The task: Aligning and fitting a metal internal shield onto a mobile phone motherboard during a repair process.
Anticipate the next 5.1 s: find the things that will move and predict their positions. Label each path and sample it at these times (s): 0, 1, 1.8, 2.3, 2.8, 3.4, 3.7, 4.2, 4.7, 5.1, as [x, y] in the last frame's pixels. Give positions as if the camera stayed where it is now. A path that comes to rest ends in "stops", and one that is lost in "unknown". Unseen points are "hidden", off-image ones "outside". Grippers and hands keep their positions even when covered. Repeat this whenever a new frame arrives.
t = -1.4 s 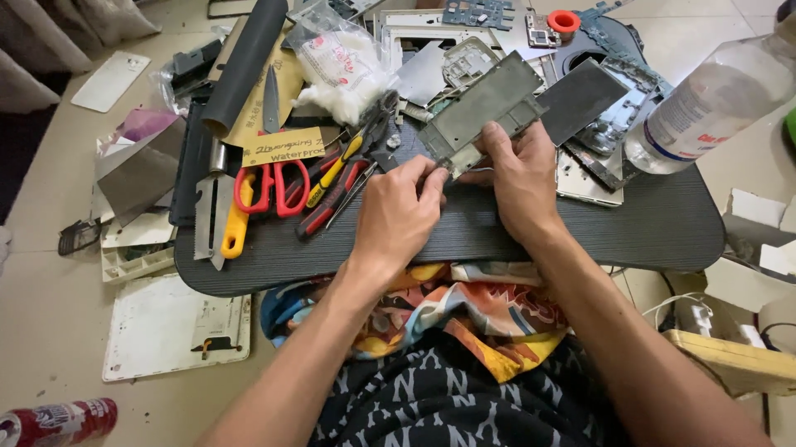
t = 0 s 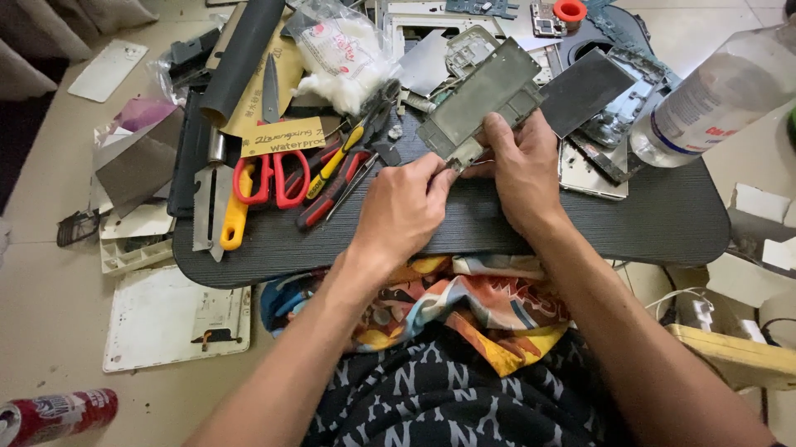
thin black hand tool: hidden [438, 181] [439, 181] [437, 180] [423, 170] [411, 168] stops

